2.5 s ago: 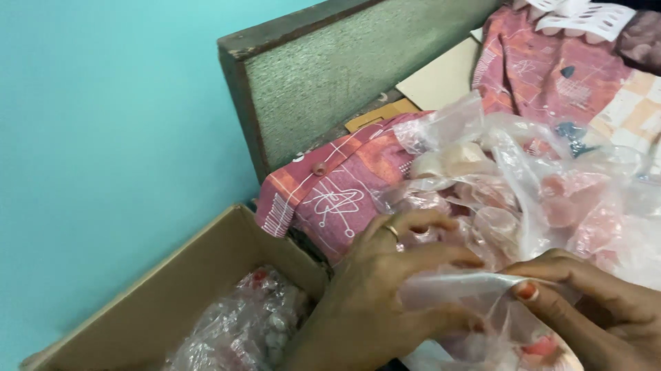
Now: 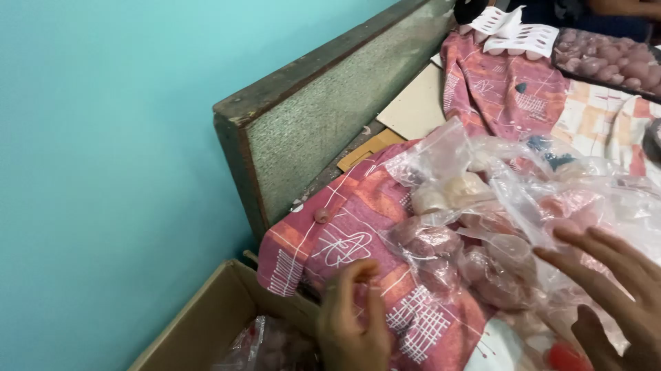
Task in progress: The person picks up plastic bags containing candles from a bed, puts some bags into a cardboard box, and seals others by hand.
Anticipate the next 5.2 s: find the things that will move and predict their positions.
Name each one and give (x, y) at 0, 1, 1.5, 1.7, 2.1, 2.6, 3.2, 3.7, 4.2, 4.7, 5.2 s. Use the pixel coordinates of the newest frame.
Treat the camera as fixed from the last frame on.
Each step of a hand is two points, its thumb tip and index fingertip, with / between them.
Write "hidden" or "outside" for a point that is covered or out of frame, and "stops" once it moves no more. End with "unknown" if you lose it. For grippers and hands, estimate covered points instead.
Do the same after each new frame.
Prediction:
zip bag of light pink candles: (570, 213) (615, 226) (624, 215) (618, 215) (600, 217) (587, 220) (579, 221) (585, 226) (573, 226) (570, 234) (567, 233)
left hand: (370, 283)/(366, 264) (590, 222)/(565, 190) (609, 169)/(604, 173) (589, 163)/(585, 171) (566, 165)/(553, 180) (557, 171)/(552, 155) (561, 174)/(553, 158) (567, 171)/(558, 158) (553, 170)/(546, 162) (556, 173)/(552, 170) (556, 173)/(553, 171)
right hand: (561, 299)/(549, 244) (658, 225)/(609, 226) outside/(646, 196) outside/(647, 214) outside (637, 203)/(651, 171) (622, 204)/(620, 196) (635, 200)/(642, 191) (659, 199)/outside (605, 208)/(609, 194) (602, 209)/(606, 194)

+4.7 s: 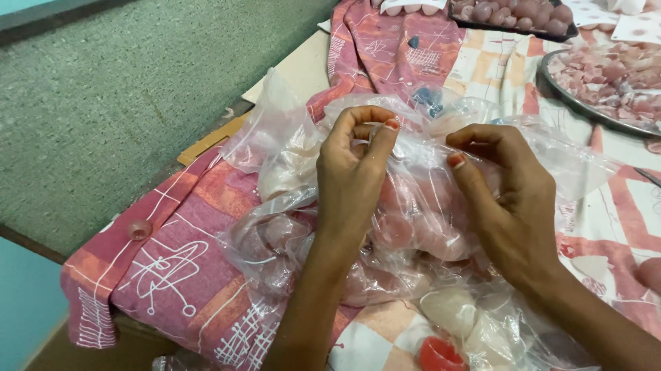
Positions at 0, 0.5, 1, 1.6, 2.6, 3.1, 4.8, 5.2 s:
zip bag of light pink candles: (423, 201) (421, 201) (422, 202) (428, 202) (437, 202) (429, 205) (477, 160) (447, 186)
left hand: (394, 125)/(393, 122) (394, 125)/(394, 123) (397, 127)/(396, 124) (397, 126)/(396, 125) (394, 122)/(387, 121) (394, 121)/(384, 121) (407, 121)/(396, 114) (441, 137)/(434, 132)
right hand: (456, 160)/(459, 140) (454, 161)/(458, 141) (455, 161)/(463, 135) (480, 151)/(496, 113) (516, 149)/(569, 111) (451, 173)/(437, 157) (568, 161)/(558, 154) (500, 137)/(504, 128)

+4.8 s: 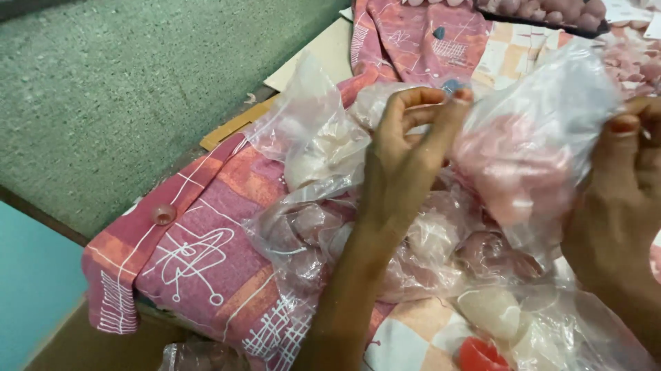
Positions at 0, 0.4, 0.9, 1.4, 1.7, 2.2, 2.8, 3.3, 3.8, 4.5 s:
zip bag of light pink candles: (522, 155) (489, 182) (480, 186) (483, 182) (489, 180) (484, 186) (488, 190) (492, 199) (492, 200) (487, 194)
left hand: (458, 108)/(440, 102) (496, 127)/(483, 122) (469, 104)/(444, 122) (433, 107)/(417, 91) (449, 106)/(442, 83) (459, 111)/(454, 87) (456, 112)/(447, 90) (485, 113)/(440, 92) (474, 123)/(460, 125) (469, 122)/(469, 132)
right hand: (617, 161)/(604, 153) (557, 130)/(560, 121) (532, 144)/(546, 137) (567, 128)/(602, 109) (541, 143)/(565, 121) (557, 137)/(564, 130) (545, 136)/(538, 135) (560, 132)/(544, 135) (565, 130)/(547, 134) (550, 145)/(554, 132)

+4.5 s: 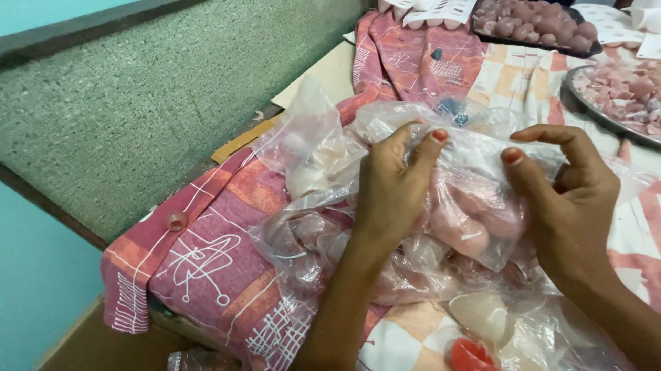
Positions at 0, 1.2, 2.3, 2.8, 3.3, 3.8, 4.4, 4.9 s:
zip bag of light pink candles: (473, 201) (91, 354) outside outside outside hidden hidden hidden
zip bag of dark pink candles: (299, 249) (299, 249) (299, 249) (299, 249) (322, 277) (368, 296) (442, 305) (449, 300)
left hand: (442, 134)/(445, 144) outside outside outside/(132, 368) (328, 279)/(271, 249) (329, 265)/(309, 278) (425, 319)/(410, 266) (426, 272)/(418, 290)
right hand: (515, 154)/(519, 143) outside outside (407, 339)/(388, 318) (452, 322)/(440, 294) (421, 342)/(417, 275) (493, 304)/(492, 271) (512, 292)/(496, 278)

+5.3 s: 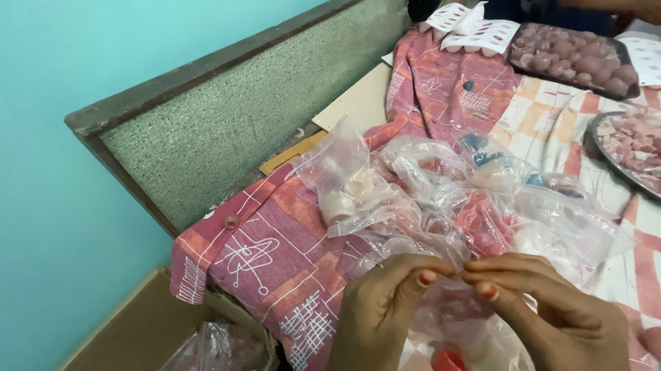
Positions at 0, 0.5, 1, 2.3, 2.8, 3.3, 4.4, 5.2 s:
zip bag of dark pink candles: (449, 304) (446, 318) (442, 319) (185, 370) outside outside hidden hidden
zip bag of white candles: (417, 256) (417, 256) (417, 256) hidden hidden hidden (433, 274) (403, 275)
left hand: (435, 274)/(440, 268) (426, 277)/(425, 271) (448, 296)/(434, 285) outside/(136, 363) outside outside (428, 284)/(435, 255) (407, 268)/(371, 239)
right hand: (490, 296)/(480, 279) (477, 299)/(470, 282) (467, 303)/(463, 296) (224, 335)/(218, 327) (160, 358)/(154, 350) outside (551, 318)/(543, 301) (455, 324)/(440, 293)

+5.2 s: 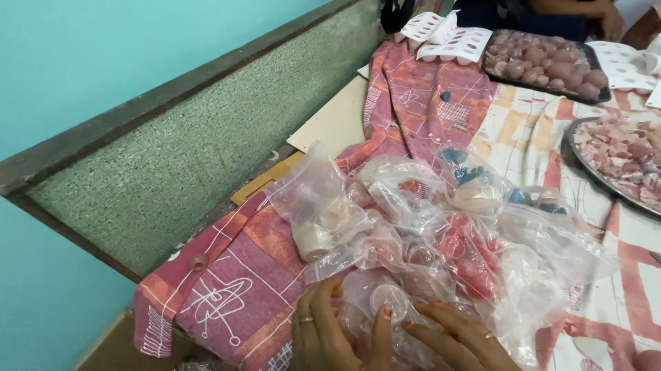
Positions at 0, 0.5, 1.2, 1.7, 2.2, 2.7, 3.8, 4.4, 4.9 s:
zip bag of white candles: (377, 309) (417, 314) (394, 269) (394, 270) (378, 267) (372, 276) (199, 324) outside outside
left hand: (378, 308)/(337, 279) (396, 272)/(403, 253) (374, 238)/(386, 233) (395, 253)/(390, 240) (358, 244)/(356, 239) (351, 255)/(345, 248) outside outside outside
right hand: (434, 358)/(417, 323) (459, 314)/(451, 237) (431, 243)/(421, 238) (418, 250)/(417, 243) (418, 248)/(419, 249) (398, 261)/(393, 260) (243, 284)/(239, 274) outside outside

